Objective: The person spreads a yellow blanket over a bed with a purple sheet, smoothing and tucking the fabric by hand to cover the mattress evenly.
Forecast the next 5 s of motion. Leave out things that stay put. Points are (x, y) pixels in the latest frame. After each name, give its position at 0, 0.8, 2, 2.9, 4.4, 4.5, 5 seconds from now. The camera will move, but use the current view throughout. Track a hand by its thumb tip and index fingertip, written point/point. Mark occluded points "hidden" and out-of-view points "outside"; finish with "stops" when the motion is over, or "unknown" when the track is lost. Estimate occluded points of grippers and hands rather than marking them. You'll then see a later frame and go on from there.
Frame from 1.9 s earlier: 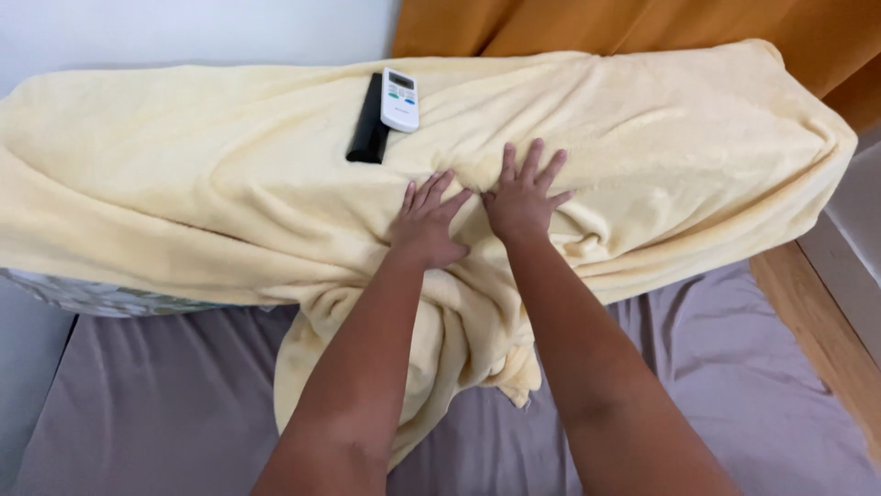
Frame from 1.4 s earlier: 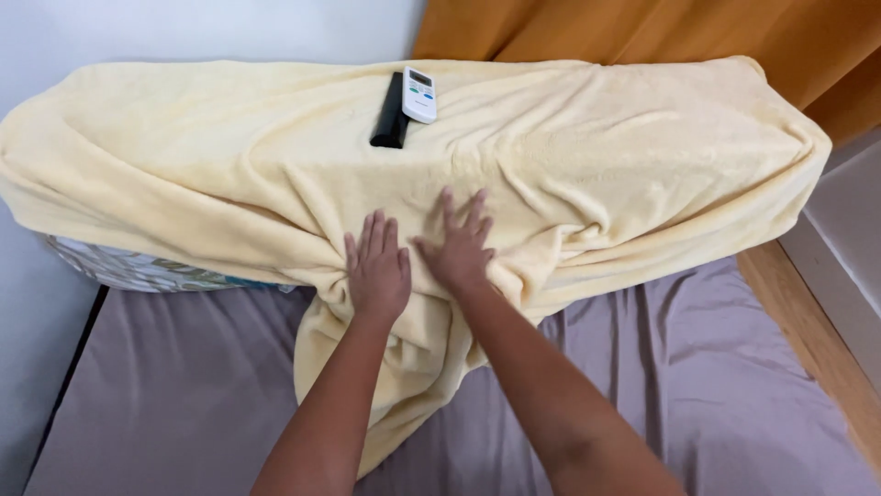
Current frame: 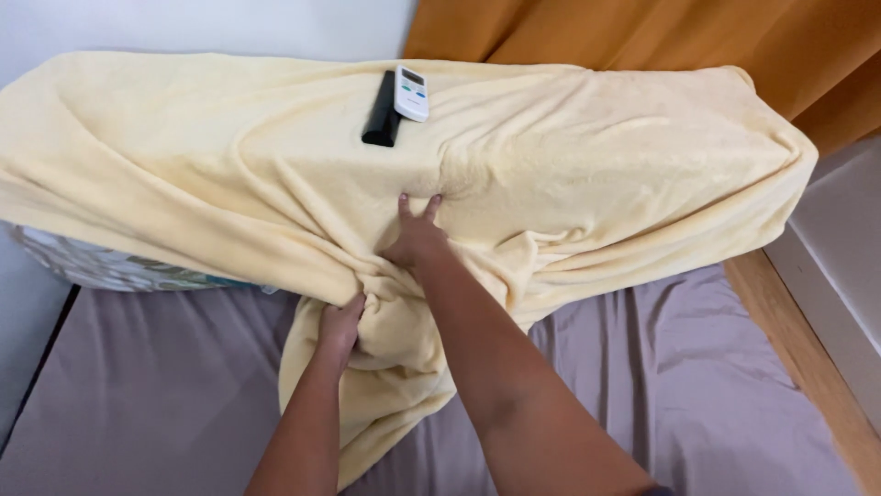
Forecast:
yellow fleece blanket: (406, 227) (417, 247) (398, 243) (407, 217) (400, 238) (401, 236) (395, 253)
left hand: (364, 292)/(363, 297) (360, 304)/(378, 303) (376, 323)/(385, 333) (381, 321)/(374, 318) (284, 301)/(272, 282) (332, 331)/(318, 309) (348, 334)/(350, 320)
right hand: (375, 258)/(407, 192) (390, 253)/(413, 189) (417, 282)/(429, 262) (490, 297)/(514, 303) (567, 238)/(577, 241) (531, 243)/(554, 234) (386, 319)/(413, 266)

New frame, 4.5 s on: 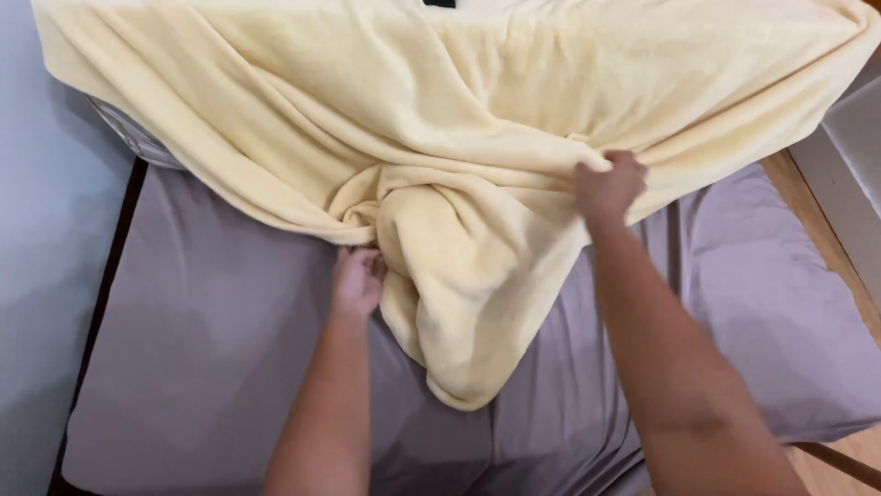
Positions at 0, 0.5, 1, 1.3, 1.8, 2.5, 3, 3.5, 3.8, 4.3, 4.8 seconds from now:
yellow fleece blanket: (447, 154) (440, 172) (428, 183) (422, 195) (419, 230) (409, 240) (410, 237) (425, 223) (427, 222) (441, 204) (450, 189)
left hand: (374, 251)/(358, 230) (392, 254)/(392, 241) (381, 268)/(378, 246) (396, 276)/(385, 254) (388, 303)/(381, 291) (381, 313)/(380, 301) (367, 307)/(357, 290) (363, 311)/(347, 287) (311, 297)/(286, 272) (408, 298)/(406, 271) (443, 282)/(437, 251)
right hand: (585, 165)/(610, 156) (431, 240)/(458, 188) (417, 247)/(441, 193) (413, 263)/(432, 210) (397, 285)/(417, 232) (392, 297)/(412, 241) (396, 269)/(416, 221) (425, 258)/(442, 231) (459, 227)/(458, 215) (448, 241)/(452, 213) (462, 248)/(454, 228)

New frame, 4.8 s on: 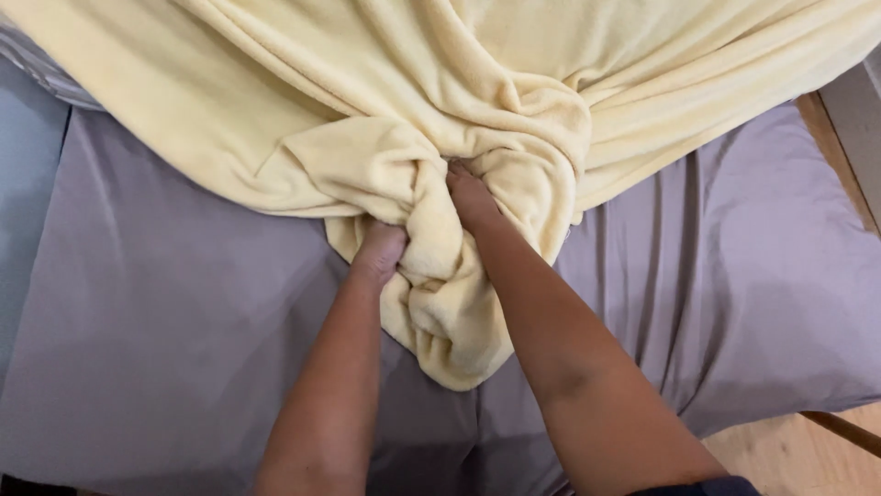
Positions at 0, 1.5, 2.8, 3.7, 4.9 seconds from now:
yellow fleece blanket: (427, 117) (430, 103) (438, 107) (442, 113) (464, 120)
left hand: (417, 225)/(412, 191) (399, 190)/(414, 177) (400, 200)/(384, 203) (375, 163)/(364, 147) (326, 198)/(332, 188)
right hand: (441, 189)/(433, 166) (473, 135)/(485, 112) (480, 199)/(494, 196) (523, 198)/(526, 212) (694, 193)/(737, 187)

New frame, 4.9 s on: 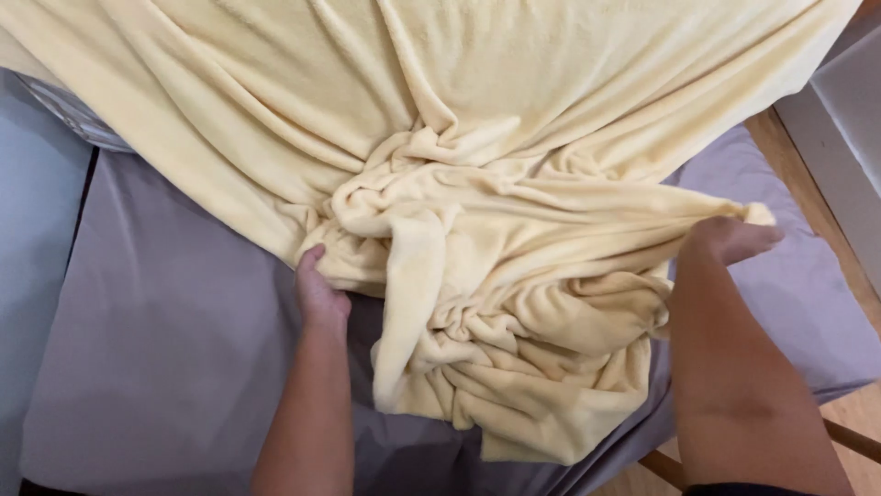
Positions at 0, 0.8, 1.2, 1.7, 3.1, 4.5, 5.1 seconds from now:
yellow fleece blanket: (447, 165) (427, 170) (419, 176) (414, 167) (379, 148) (338, 135) (310, 134)
left hand: (321, 245)/(327, 235) (319, 239)/(322, 228) (184, 274)/(161, 270) (275, 262)/(188, 251) (177, 202)/(113, 198) outside outside
right hand: (672, 218)/(712, 210) (491, 263)/(488, 253) (592, 255)/(608, 238) (389, 249)/(392, 194) (289, 299)/(302, 216) (279, 293)/(288, 203) (280, 295)/(288, 205)

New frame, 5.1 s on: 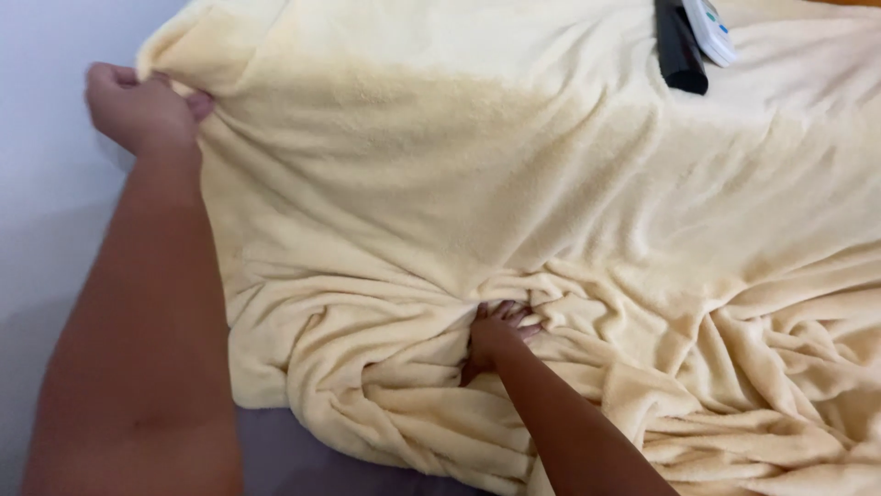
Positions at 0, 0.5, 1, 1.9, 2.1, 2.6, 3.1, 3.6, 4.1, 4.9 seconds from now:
yellow fleece blanket: (544, 248) (544, 245) (578, 266) (593, 278) (587, 270) (544, 264) (538, 246) (523, 262) (504, 269) (514, 272)
left hand: (159, 75)/(144, 76) (264, 170)/(230, 153) (364, 282)/(338, 251) (307, 313)/(276, 298) (243, 319)/(184, 291) (307, 271)/(293, 240) (195, 264)/(156, 255) (244, 245)/(203, 251) (297, 242)/(250, 220) (391, 266)/(365, 238)
right hand: (460, 387)/(485, 299) (461, 388)/(484, 303) (456, 382)/(487, 298) (453, 351)/(495, 293) (453, 336)/(463, 307) (464, 303)/(493, 259) (472, 311)/(505, 269) (465, 313)/(500, 272) (334, 295)/(371, 228) (363, 282)/(379, 237)

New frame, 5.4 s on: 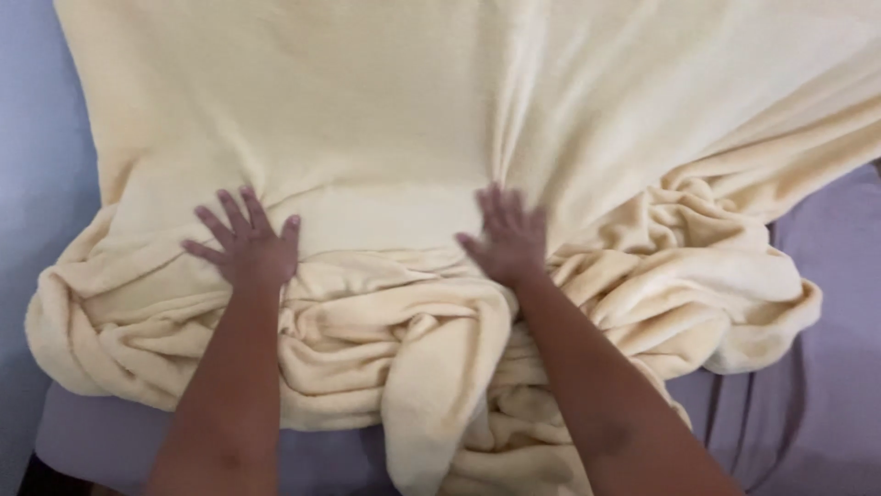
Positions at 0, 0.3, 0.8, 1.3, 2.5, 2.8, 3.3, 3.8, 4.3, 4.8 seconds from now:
yellow fleece blanket: (427, 214) (432, 215) (462, 209) (473, 214) (523, 205) (523, 214) (561, 216) (579, 194) (591, 172) (613, 182)
left hand: (296, 217)/(242, 187) (488, 250)/(462, 195) (531, 267)/(492, 210) (511, 234)/(488, 205) (638, 276)/(590, 206) (639, 274)/(588, 209) (636, 270)/(584, 209) (628, 272)/(585, 209) (631, 273)/(592, 207) (609, 264)/(571, 203)
right hand: (460, 237)/(482, 190) (523, 246)/(554, 208) (600, 241)/(619, 212) (651, 232)/(701, 219) (727, 239)/(728, 219) (715, 235)/(716, 222) (839, 235)/outside (816, 241)/(839, 216) (811, 250)/(845, 222) (792, 244)/(837, 220)

